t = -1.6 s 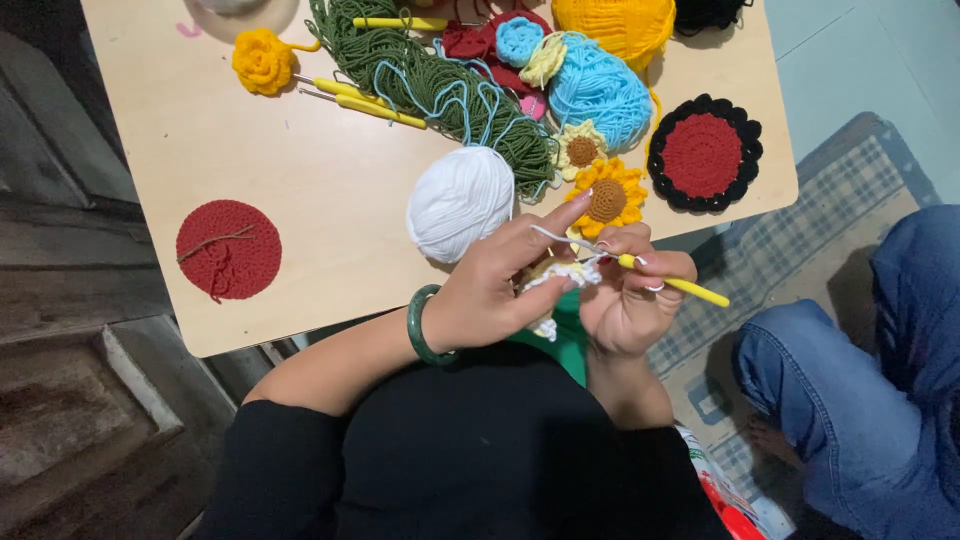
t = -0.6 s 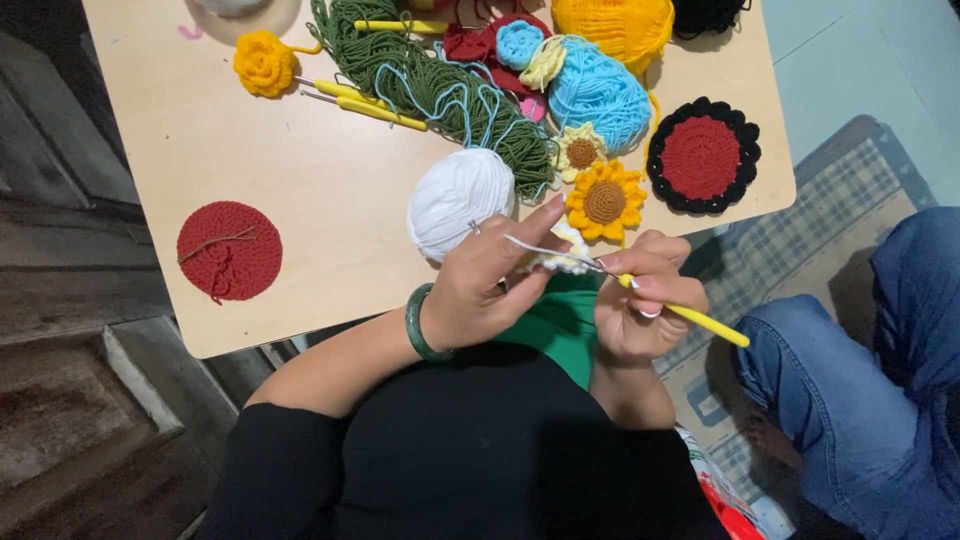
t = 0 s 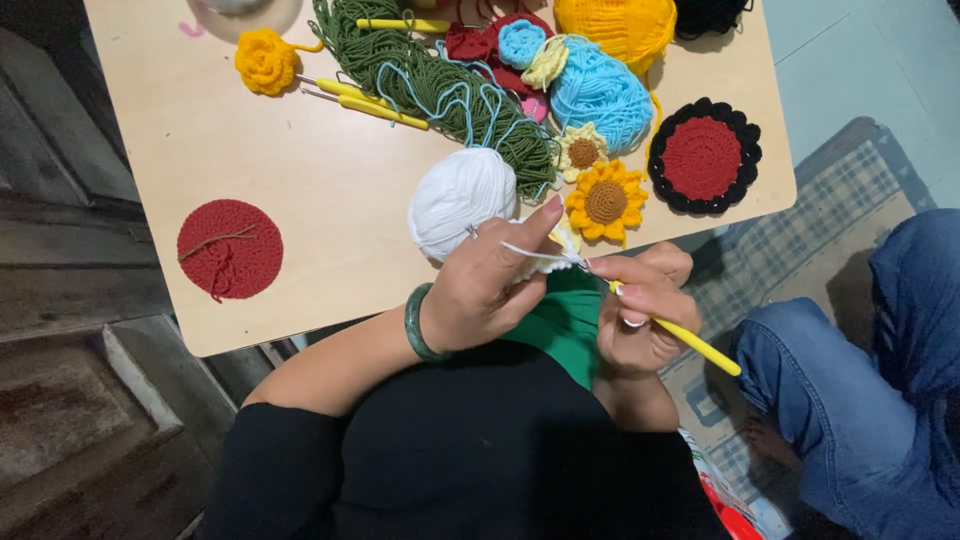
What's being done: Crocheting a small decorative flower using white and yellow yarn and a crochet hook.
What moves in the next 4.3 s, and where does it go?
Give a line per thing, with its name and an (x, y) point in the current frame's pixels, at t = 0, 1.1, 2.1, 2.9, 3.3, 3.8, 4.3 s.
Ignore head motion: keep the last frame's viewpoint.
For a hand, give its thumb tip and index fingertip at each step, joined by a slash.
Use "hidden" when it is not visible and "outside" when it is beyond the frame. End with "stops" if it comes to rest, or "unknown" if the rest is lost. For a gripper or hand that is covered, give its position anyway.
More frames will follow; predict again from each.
yellow-handled crochet hook: (667, 324) (644, 339) (660, 318) (623, 344) (647, 339) (664, 336) (666, 317)
white and yellow crochet flower: (552, 258) (539, 263) (539, 260) (551, 284) (546, 285) (540, 273) (557, 273)
left hand: (543, 262)/(559, 210) (554, 278)/(553, 182) (551, 266)/(554, 164) (574, 300)/(558, 158) (561, 304)/(565, 153) (557, 288)/(568, 142) (566, 274)/(578, 143)
right hand: (631, 323)/(614, 301) (597, 336)/(602, 307) (632, 319)/(622, 291) (594, 344)/(608, 321) (625, 351)/(621, 320) (644, 343)/(633, 317) (648, 327)/(625, 293)

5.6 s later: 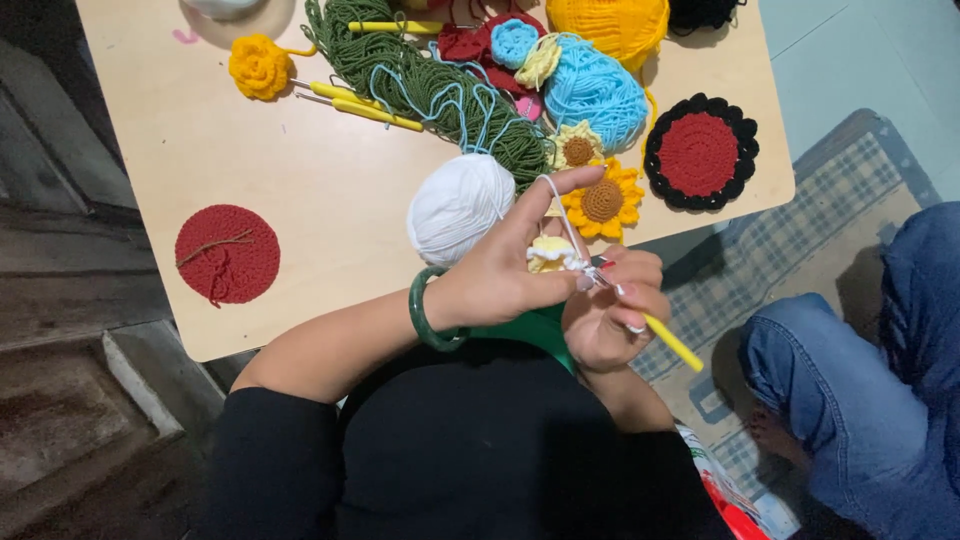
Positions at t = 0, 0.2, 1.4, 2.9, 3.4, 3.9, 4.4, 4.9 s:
yellow-handled crochet hook: (653, 322) (659, 307) (670, 294) (657, 266) (645, 278) (618, 297) (635, 229) (638, 242)
white and yellow crochet flower: (554, 256) (553, 253) (543, 267) (564, 277) (549, 275) (546, 259) (552, 259) (554, 263)
left hand: (586, 282)/(595, 162) (583, 287)/(589, 161) (558, 292)/(597, 182) (491, 239)/(501, 227) (548, 284)/(553, 202) (565, 255)/(554, 196) (536, 268)/(533, 190) (524, 256)/(509, 209)
right hand: (640, 324)/(618, 296) (652, 306)/(626, 292) (658, 299)/(620, 295) (640, 276)/(613, 263) (615, 282)/(596, 267) (578, 266)/(580, 245) (606, 224)/(592, 210) (616, 236)/(601, 220)

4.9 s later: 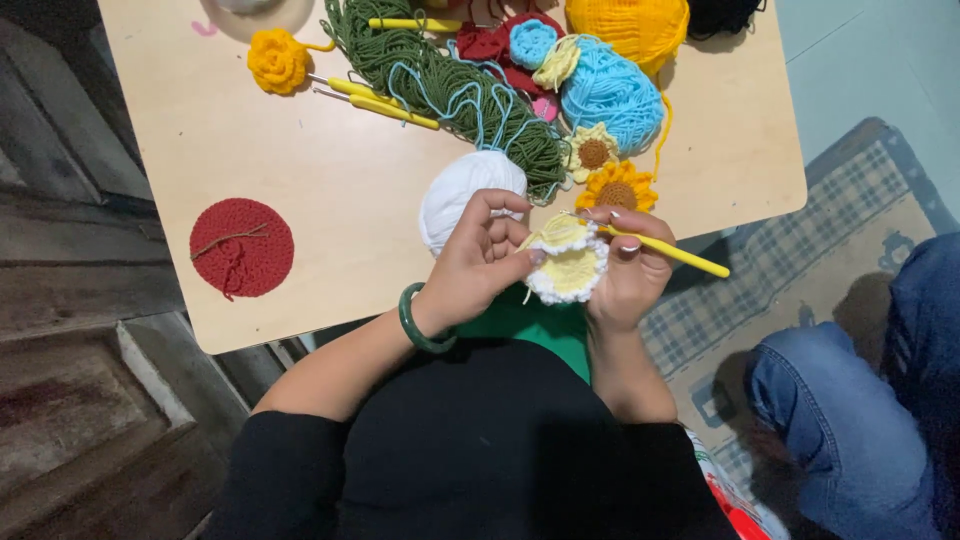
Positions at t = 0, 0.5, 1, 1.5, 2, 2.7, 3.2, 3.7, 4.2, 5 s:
yellow-handled crochet hook: (654, 245) (649, 231) (651, 219) (653, 228) (673, 231) (611, 241) (569, 135) (543, 107) (549, 110) (556, 95)
white and yellow crochet flower: (569, 264) (562, 246) (563, 242) (561, 248) (581, 268) (547, 287) (530, 228) (515, 192) (521, 171) (522, 177)
left hand: (538, 256)/(524, 209) (553, 279)/(518, 193) (527, 260)/(553, 224) (519, 272)/(535, 233) (475, 261)/(502, 247) (542, 248)/(541, 255) (511, 188)/(516, 188) (477, 166)/(485, 162) (480, 158)/(491, 150) (496, 153)/(495, 144)
right hand: (632, 238)/(617, 221) (621, 218)/(615, 202) (626, 205)/(611, 187) (635, 218)/(623, 195) (662, 228)/(641, 208) (549, 256)/(541, 229) (598, 158)/(559, 121) (502, 189)/(542, 179) (538, 148)/(541, 151) (510, 164)/(528, 180)

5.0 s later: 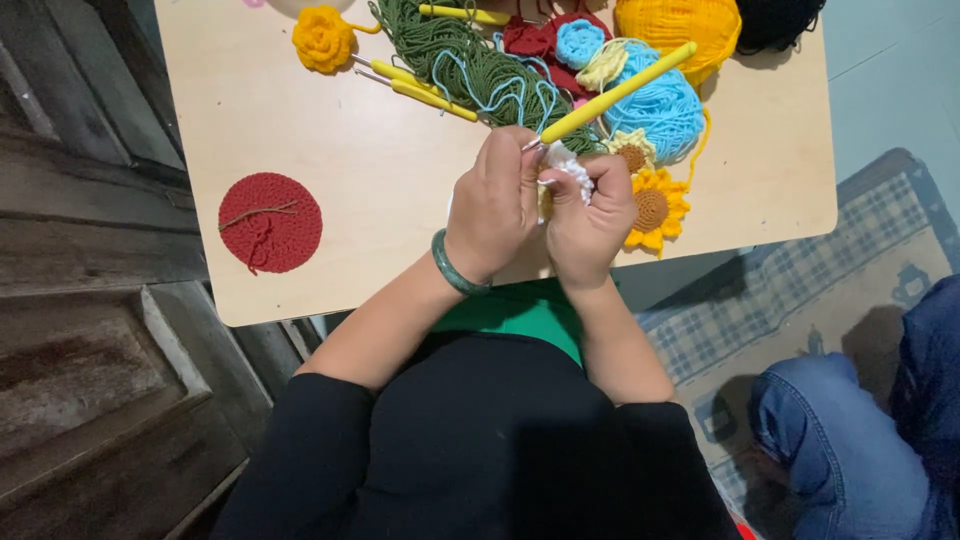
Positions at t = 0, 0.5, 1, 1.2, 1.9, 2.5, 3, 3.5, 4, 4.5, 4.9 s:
yellow-handled crochet hook: (607, 99) (605, 91) (598, 85) (599, 81) (508, 28) (509, 6) outside (429, 3) (427, 17) (426, 38) outside
white and yellow crochet flower: (561, 179) (555, 189) (554, 184) (554, 180) (535, 127) (541, 114) (475, 98) (470, 104) (466, 109) (469, 121) (427, 90)
left hand: (540, 152)/(538, 142) (539, 148)/(537, 143) (535, 143)/(533, 139) (534, 142)/(532, 138) (492, 93)/(504, 106) (498, 83)/(514, 92) (431, 69)/(443, 65) (427, 77)/(442, 78) (424, 84)/(440, 84) (428, 100)/(442, 96) (377, 71)/(397, 65)
right hand: (550, 164)/(565, 182) (609, 152)/(565, 173) (646, 157)/(585, 153) (576, 167)/(573, 156) (571, 144)/(602, 93) (617, 148)/(655, 102) (670, 289)/(714, 296) (621, 352)/(657, 343) (606, 356)/(637, 360) (619, 360)/(624, 368) (552, 296)/(622, 268)

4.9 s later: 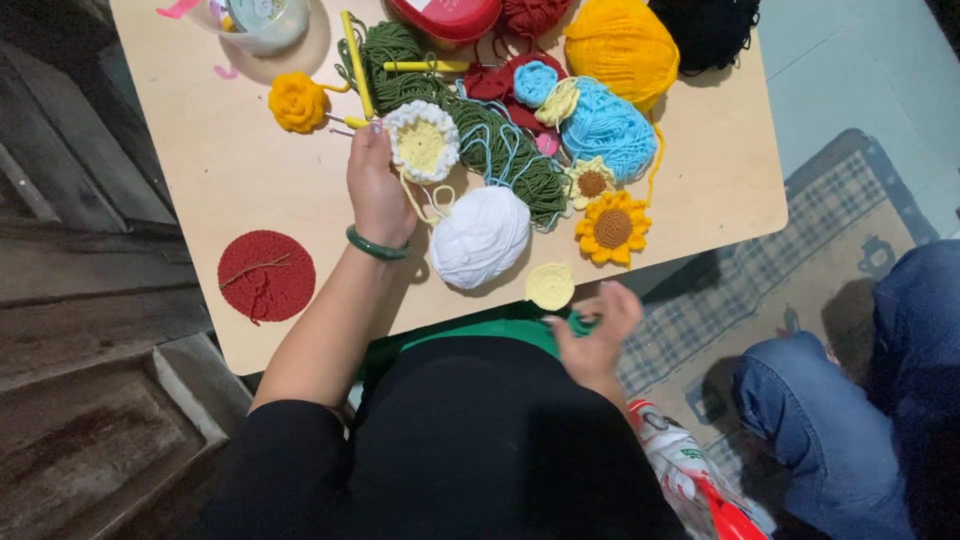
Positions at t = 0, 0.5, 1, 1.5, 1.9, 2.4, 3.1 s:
yellow-handled crochet hook: (358, 71) (372, 80) (412, 94) (411, 95) (386, 102) (394, 108) (455, 107)
white and yellow crochet flower: (420, 143) (439, 171) (469, 198) (469, 198) (449, 200) (456, 206) (501, 224)
small pale yellow crochet circle: (550, 285) (571, 276) (575, 230) (581, 236) stops
dark red crochet circle: (502, 84) (502, 84) (502, 84) (502, 84) (502, 84) (531, 91) (600, 162)
left hand: (374, 131)/(391, 123) (391, 156)/(404, 146) (420, 173)/(434, 168) (418, 171)/(432, 167) (398, 176)/(416, 172) (412, 184)/(423, 179) (457, 192)/(471, 187)
right hand: (550, 314)/(611, 283) (590, 286)/(576, 271) (589, 230)/(578, 207) (569, 178)/(549, 160) (571, 120)/(564, 114) (578, 112)/(580, 111) (643, 149)/(634, 126)

